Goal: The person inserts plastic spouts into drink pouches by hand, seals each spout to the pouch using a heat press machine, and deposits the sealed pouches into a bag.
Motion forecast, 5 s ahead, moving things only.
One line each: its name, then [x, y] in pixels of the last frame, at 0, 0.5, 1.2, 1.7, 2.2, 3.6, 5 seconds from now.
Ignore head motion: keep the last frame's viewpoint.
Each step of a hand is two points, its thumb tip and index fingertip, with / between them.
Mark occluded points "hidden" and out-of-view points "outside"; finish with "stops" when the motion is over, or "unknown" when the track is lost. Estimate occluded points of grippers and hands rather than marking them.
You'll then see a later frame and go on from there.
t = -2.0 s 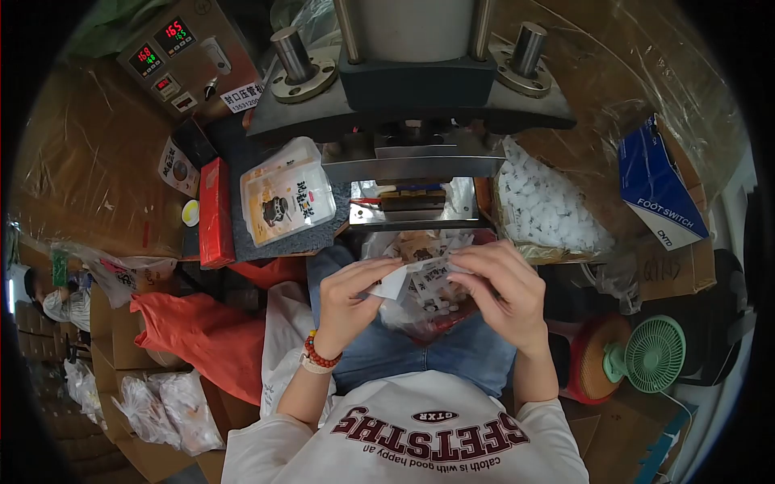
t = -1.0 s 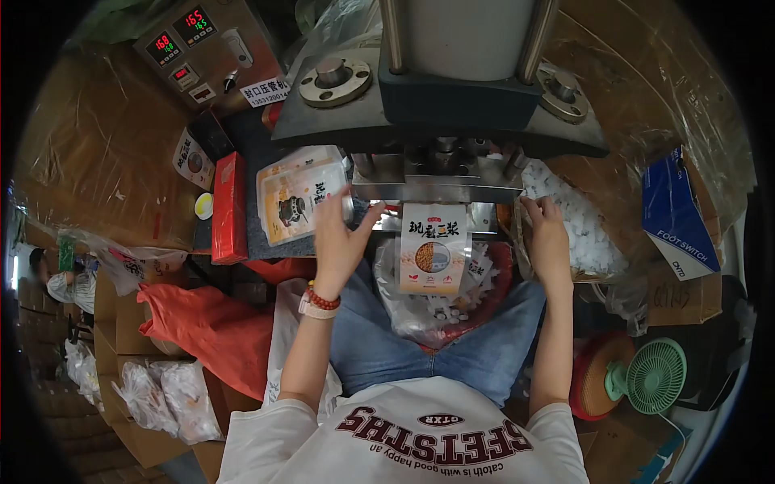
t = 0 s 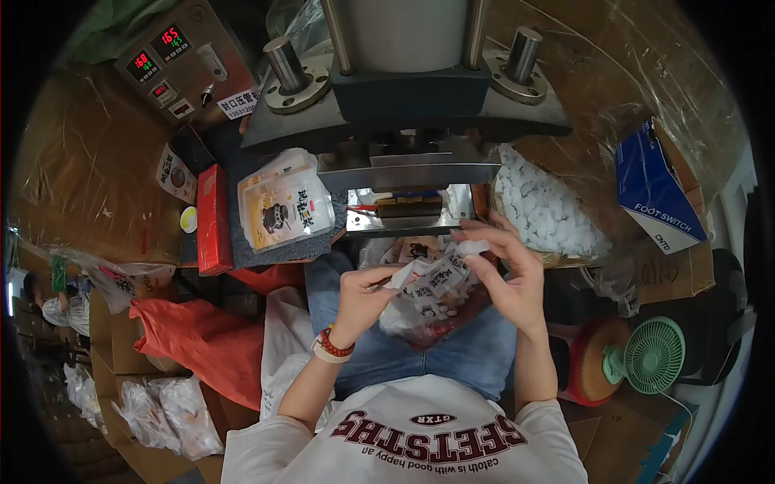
printed drink pouch: [412, 276] [416, 283] [414, 240] hidden hidden hidden hidden
printed drink pouch: [287, 208] [287, 208] [293, 221] [352, 288] [410, 250] hidden hidden
printed drink pouch: hidden hidden hidden [294, 223] [294, 223] [363, 270] [406, 224]
printed drink pouch: hidden hidden hidden hidden hidden [283, 204] [342, 267]
white plastic spout: [470, 248] [419, 226] hidden hidden hidden hidden hidden
left hand: [406, 283]/[411, 269] [413, 267]/[416, 264] [326, 254]/[312, 223] [353, 303]/[374, 280] [403, 220]/[410, 225] [366, 292]/[382, 268] [343, 295]/[359, 271]
right hand: [459, 265]/[457, 245] [462, 243]/[466, 212] [518, 216]/[518, 195] [425, 302]/[408, 283] [522, 205]/[524, 188] [434, 286]/[425, 259] [407, 292]/[406, 267]

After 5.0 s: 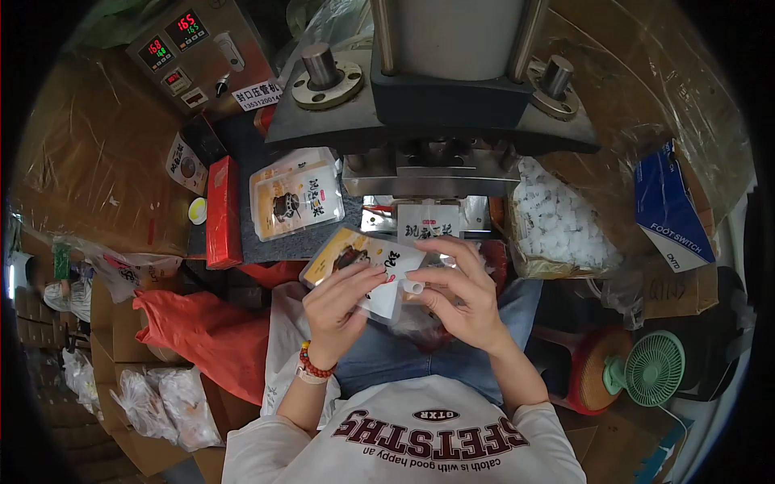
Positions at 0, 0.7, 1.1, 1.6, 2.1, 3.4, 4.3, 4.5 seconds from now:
printed drink pouch: [363, 271] [444, 296] [430, 251] [424, 253] hidden hidden hidden hidden
printed drink pouch: [298, 201] [298, 201] [298, 201] [323, 249] [380, 275] [426, 264] stops
white plastic spout: [414, 286] [452, 249] hidden hidden hidden hidden hidden hidden
white plastic spout: hidden hidden hidden [508, 238] [457, 286] hidden hidden hidden
black smartphone: [203, 140] [203, 140] [203, 140] [203, 140] [203, 140] [203, 140] [163, 131] [172, 128]
left hand: [358, 297]/[377, 274] [431, 287]/[432, 286] [420, 223]/[424, 227] [324, 274]/[339, 248] [372, 304]/[399, 280] [307, 194]/[309, 196] [193, 125]/[158, 142] [198, 124]/[161, 141]
right hand: [426, 299]/[427, 274] [473, 265]/[481, 236] [530, 237]/[533, 223] [511, 251]/[515, 225] [475, 316]/[456, 288] [544, 215]/[544, 207] [540, 220]/[538, 211] [540, 221]/[539, 211]

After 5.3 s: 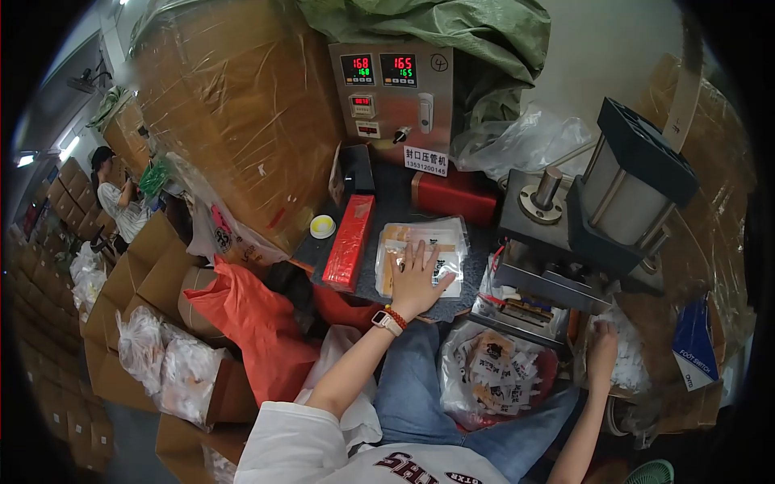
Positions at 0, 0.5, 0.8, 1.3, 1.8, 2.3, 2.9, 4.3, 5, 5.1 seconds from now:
bunch of spouted drink pouches: hidden hidden hidden hidden [490, 406] [429, 401] [476, 427] [455, 428] [454, 419] [451, 419]
left hand: [450, 277]/[435, 246] [460, 351]/[463, 340] [369, 370]/[395, 366] [453, 386]/[454, 381] [477, 403]/[480, 396] [424, 391]/[428, 388] [443, 422]/[468, 418] [438, 424]/[448, 419] [432, 414]/[438, 410] [428, 420]/[434, 414]
right hand: [596, 333]/[597, 325] [601, 345]/[604, 340] [521, 402]/[526, 390] [482, 383]/[489, 364] [499, 422]/[498, 402] [511, 404]/[510, 393] [531, 385]/[525, 373] [491, 373]/[505, 373] [502, 382]/[527, 381] [504, 378]/[520, 376]

